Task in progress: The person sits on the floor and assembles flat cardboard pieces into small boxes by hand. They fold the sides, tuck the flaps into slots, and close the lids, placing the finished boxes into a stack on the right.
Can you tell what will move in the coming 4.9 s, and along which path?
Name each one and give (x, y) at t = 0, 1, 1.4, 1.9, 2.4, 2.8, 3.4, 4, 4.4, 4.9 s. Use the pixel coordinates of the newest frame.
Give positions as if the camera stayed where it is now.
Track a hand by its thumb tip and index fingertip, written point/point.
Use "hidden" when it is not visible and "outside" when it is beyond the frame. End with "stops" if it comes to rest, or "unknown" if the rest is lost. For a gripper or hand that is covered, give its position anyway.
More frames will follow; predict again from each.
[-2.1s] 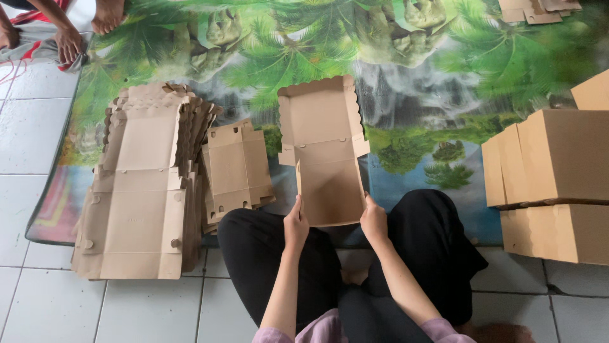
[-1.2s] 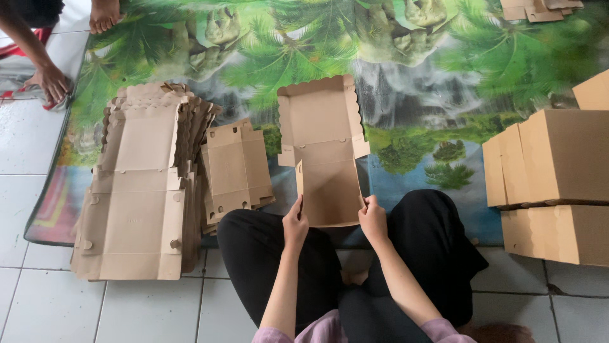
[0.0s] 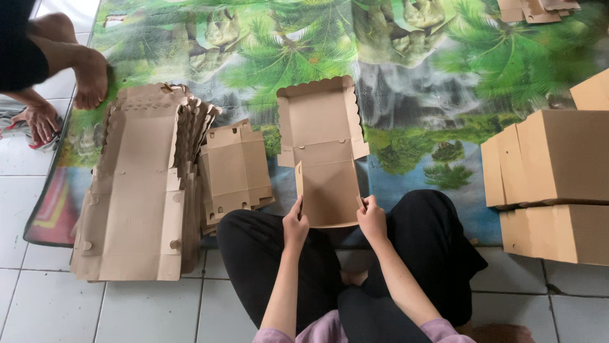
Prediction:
brown cardboard box with scalloped lid: (324, 154) (331, 158) (334, 171) (331, 173) (329, 171) (332, 170) (332, 169) (333, 173) stops
left hand: (301, 216)/(301, 195) (315, 222)/(314, 204) (314, 202)/(310, 197) (311, 198)/(312, 194) (307, 196)/(309, 192) (310, 194)/(312, 188) (312, 193)/(313, 186) (308, 195)/(308, 199) stops
right hand: (364, 209)/(364, 205) (332, 226)/(332, 223) (329, 237)/(331, 232) (329, 236)/(330, 233) (298, 184)/(309, 172) (300, 181)/(301, 175) (293, 177)/(290, 167) (307, 175)/(309, 173) (310, 191)/(310, 189) (305, 193)/(303, 190)

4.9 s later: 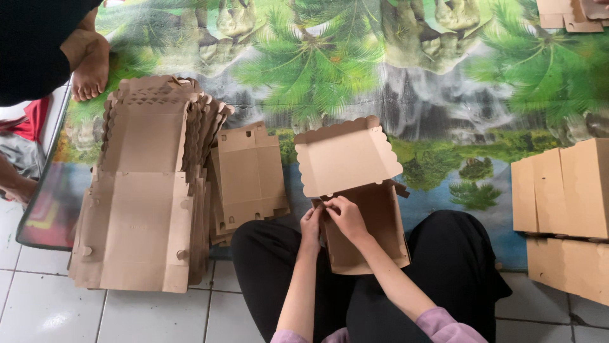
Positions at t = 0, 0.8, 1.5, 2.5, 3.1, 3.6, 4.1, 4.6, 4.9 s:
brown cardboard box with scalloped lid: (356, 193) (354, 192) (357, 191) (351, 169) (353, 183) (360, 187) stops
left hand: (323, 205)/(324, 209) (327, 204)/(325, 207) (324, 205)/(317, 201) (392, 229)/(374, 204) (379, 255)/(387, 230) (385, 215)/(384, 211) (387, 209)/(383, 207) (388, 209)/(384, 212) (391, 207)/(388, 207)
right hand: (326, 210)/(324, 207) (324, 200)/(325, 199) (337, 204)/(339, 200) (389, 190)/(391, 186) (380, 204)/(385, 207) (396, 207)/(404, 200) (385, 206)/(390, 200) stops

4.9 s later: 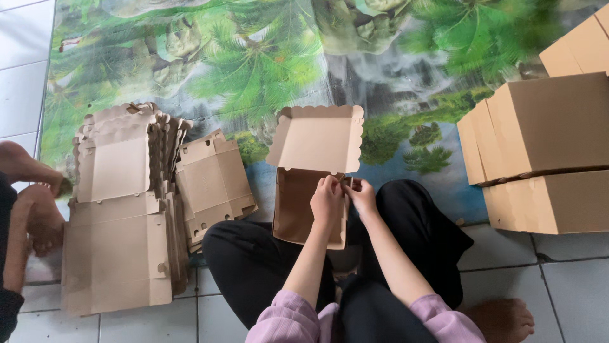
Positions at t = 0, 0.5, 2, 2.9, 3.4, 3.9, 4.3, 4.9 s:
brown cardboard box with scalloped lid: (314, 175) (314, 176) (314, 178) (326, 163) (322, 154) (325, 154) (296, 177) (298, 184)
left hand: (339, 186)/(336, 186) (341, 189)/(337, 191) (341, 187)/(339, 185) (276, 200)/(274, 188) (286, 203)/(262, 198) (287, 212)/(267, 197) (262, 195)/(272, 188) (283, 203)/(276, 201)
right hand: (341, 186)/(347, 180) (341, 188)/(346, 181) (341, 181)/(351, 179) (356, 181)/(367, 164) (364, 164)/(368, 164) (351, 178)/(360, 163) (346, 187)/(337, 178) (361, 205)/(345, 182)

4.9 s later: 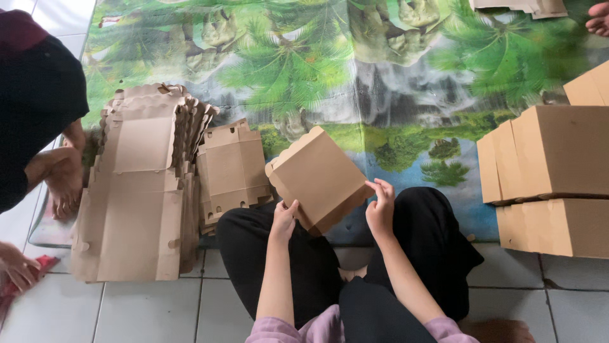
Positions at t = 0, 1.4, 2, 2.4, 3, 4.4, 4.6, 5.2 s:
brown cardboard box with scalloped lid: (319, 179) (327, 173) (333, 176) (332, 180) (335, 182) (363, 171) (366, 171) (372, 178)
left hand: (300, 197)/(292, 194) (307, 224)/(307, 219) (316, 230)/(320, 222) (321, 242)/(326, 230) (325, 232)/(327, 228) (353, 197)/(352, 195) (357, 199)/(354, 197) (356, 204)/(356, 203)
right hand: (379, 207)/(366, 183) (361, 229)/(363, 199) (339, 225)/(341, 215) (335, 230)/(346, 223) (336, 232)/(338, 231) (370, 197)/(373, 195) (368, 199)/(374, 195) (364, 210)/(369, 208)

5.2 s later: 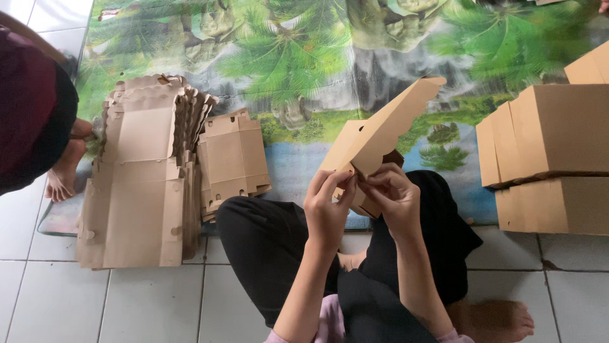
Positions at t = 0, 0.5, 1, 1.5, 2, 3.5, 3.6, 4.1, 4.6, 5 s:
brown cardboard box with scalloped lid: (366, 152) (354, 149) (355, 152) (343, 149) (340, 148) (339, 153) (339, 152) (332, 170) (327, 176) (338, 167)
left hand: (351, 177)/(351, 176) (350, 183)/(350, 181) (346, 187)/(344, 184) (356, 203)/(341, 156) (338, 184)/(325, 149) (338, 190)/(324, 156) (338, 191)/(325, 156) (293, 188)/(292, 165) (276, 154)/(281, 145) (286, 166)/(276, 147)
right hand: (359, 183)/(365, 182) (363, 179)/(361, 179) (356, 177)/(354, 180) (344, 190)/(340, 182) (341, 180)/(334, 180) (339, 173)/(348, 165) (340, 174)/(349, 168) (361, 163)/(370, 154) (378, 136)/(381, 130) (387, 150)/(388, 142)

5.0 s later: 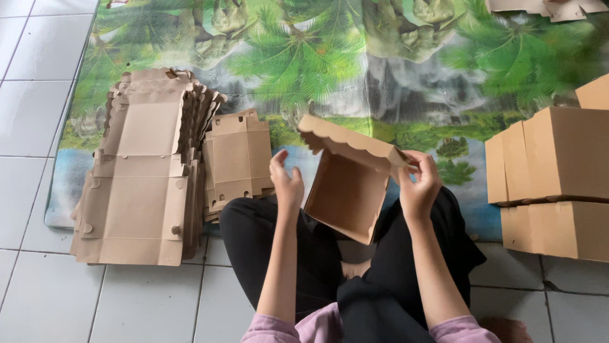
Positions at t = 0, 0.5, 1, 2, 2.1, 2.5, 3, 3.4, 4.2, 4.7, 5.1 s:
brown cardboard box with scalloped lid: (350, 176) (332, 192) (334, 193) (335, 187) (335, 187) (335, 186) (335, 188) (334, 189) (332, 186) (336, 185) (336, 184)
left hand: (297, 172)/(287, 152) (345, 189)/(342, 187) (356, 203)/(346, 191) (363, 205)/(359, 207) (362, 205)/(358, 205) (360, 203)/(355, 201) (361, 205)/(358, 203) (362, 205)/(360, 203) (342, 199)/(342, 196) (362, 207)/(352, 206) (359, 204)/(349, 210)
right hand: (402, 163)/(404, 155) (363, 196)/(363, 191) (372, 199)/(374, 198) (370, 200)/(375, 197) (369, 200)/(373, 197) (367, 203)/(373, 199) (367, 204)/(373, 201) (370, 202)/(372, 201) (359, 211)/(355, 206) (370, 209)/(362, 200) (368, 210)/(362, 200)

